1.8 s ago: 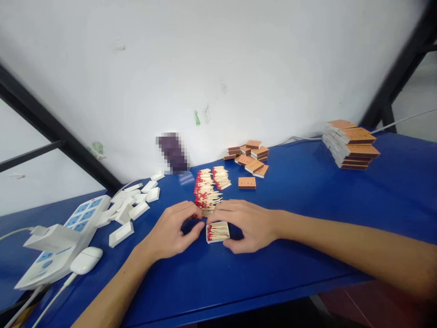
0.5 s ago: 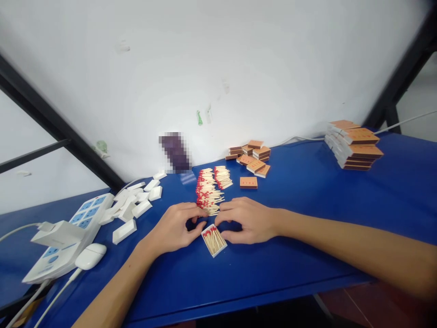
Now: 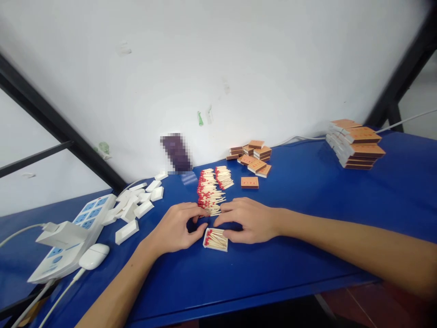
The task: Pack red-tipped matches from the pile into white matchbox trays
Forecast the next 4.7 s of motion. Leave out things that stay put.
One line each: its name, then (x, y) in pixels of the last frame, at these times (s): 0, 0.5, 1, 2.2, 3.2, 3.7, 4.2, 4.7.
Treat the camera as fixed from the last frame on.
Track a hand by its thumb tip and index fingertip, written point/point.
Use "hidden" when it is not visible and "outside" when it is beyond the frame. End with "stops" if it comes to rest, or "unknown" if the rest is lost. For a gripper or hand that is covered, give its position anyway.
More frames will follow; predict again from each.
right hand: (223, 236)/(216, 230) (230, 229)/(218, 230) (229, 214)/(219, 217) (225, 219)/(227, 223) (224, 220)/(217, 223) (224, 220)/(220, 219) (223, 220)/(227, 222) (223, 221)/(224, 220)

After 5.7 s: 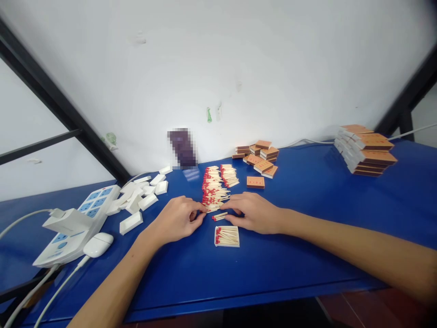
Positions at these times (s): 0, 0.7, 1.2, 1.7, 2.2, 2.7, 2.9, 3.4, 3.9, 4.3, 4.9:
left hand: (203, 215)/(208, 215) (203, 216)/(206, 216) (205, 217)/(209, 218) (209, 214)/(211, 214) (212, 216)/(212, 217) (207, 209)/(209, 209) (204, 207)/(207, 205) (210, 208)/(213, 206) (204, 206)/(208, 205) (202, 217)/(208, 214) (204, 217)/(208, 218)
right hand: (226, 217)/(220, 212) (227, 217)/(219, 213) (225, 219)/(220, 213) (226, 220)/(219, 218) (227, 219)/(229, 220) (228, 211)/(227, 212) (228, 208)/(228, 206) (224, 204)/(228, 210) (227, 206)/(229, 209) stops

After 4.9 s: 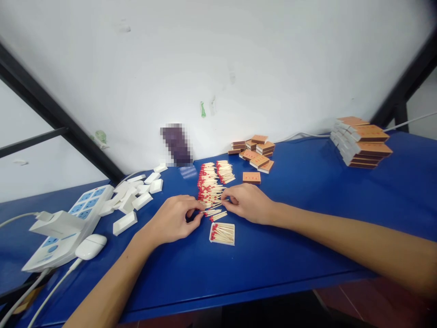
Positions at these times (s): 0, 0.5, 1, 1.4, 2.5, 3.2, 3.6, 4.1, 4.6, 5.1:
white matchbox tray with matches: (223, 233) (223, 233) (223, 233) (223, 233) (223, 233) (223, 233) (222, 236) (232, 240) stops
left hand: (200, 215)/(204, 216) (200, 218)/(209, 216) (200, 218)/(213, 211) (200, 220)/(214, 212) (199, 219)/(215, 213) (205, 215)/(210, 212) (207, 227)/(202, 224) (217, 241)/(207, 228) (207, 216)/(204, 221) (206, 219)/(202, 222)
right hand: (224, 203)/(225, 205) (223, 204)/(223, 207) (224, 206)/(217, 208) (225, 206)/(222, 210) (230, 205)/(227, 207) (226, 206)/(225, 208) (218, 223)/(221, 215) (221, 215)/(222, 214) stops

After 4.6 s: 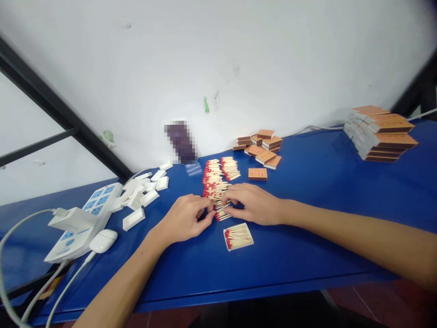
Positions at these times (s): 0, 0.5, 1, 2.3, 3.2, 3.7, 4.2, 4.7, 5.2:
small bunch of red-tipped matches: (223, 213) (224, 212) (223, 214) (224, 216) (224, 215) (224, 215) (225, 214) (225, 213) (234, 212)
left hand: (212, 213)/(210, 218) (211, 216)/(208, 218) (212, 211)/(208, 217) (211, 211)/(208, 216) (210, 208)/(215, 207) (209, 208)/(215, 204) (209, 209)/(214, 207) (211, 218)/(217, 210) (212, 215)/(215, 210)
right hand: (227, 210)/(229, 210) (227, 210)/(229, 209) (227, 210)/(229, 210) (231, 213)/(219, 214) (231, 210)/(219, 209) (232, 208)/(221, 207) (232, 208)/(222, 209) (228, 217)/(226, 214) (238, 213)/(241, 214)

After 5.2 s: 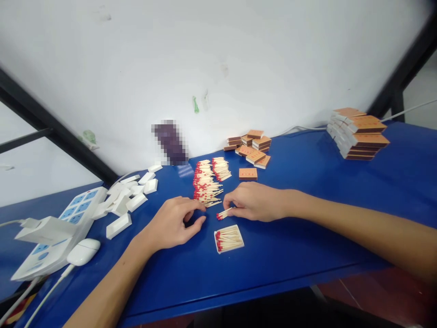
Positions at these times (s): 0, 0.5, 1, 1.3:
small bunch of red-tipped matches: (225, 214) (226, 228) (226, 237) (226, 237)
left hand: (202, 218)/(206, 213) (205, 221)/(209, 219) (223, 255)/(217, 240) (222, 253)/(216, 240)
right hand: (228, 215)/(232, 216) (232, 229)/(234, 230) (232, 242)/(232, 242) (232, 244)/(230, 239)

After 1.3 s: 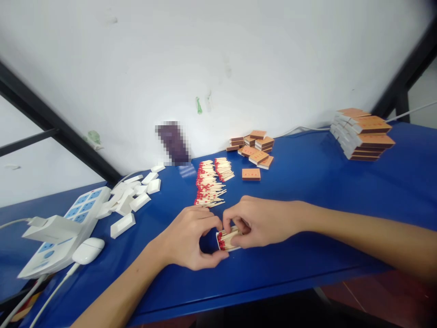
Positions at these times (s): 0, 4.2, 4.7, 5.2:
single red-tipped match: hidden (234, 214) (231, 213) (225, 228)
right hand: (236, 244)/(233, 239) (244, 213)/(248, 213) (241, 215)/(248, 215) (236, 237)/(237, 232)

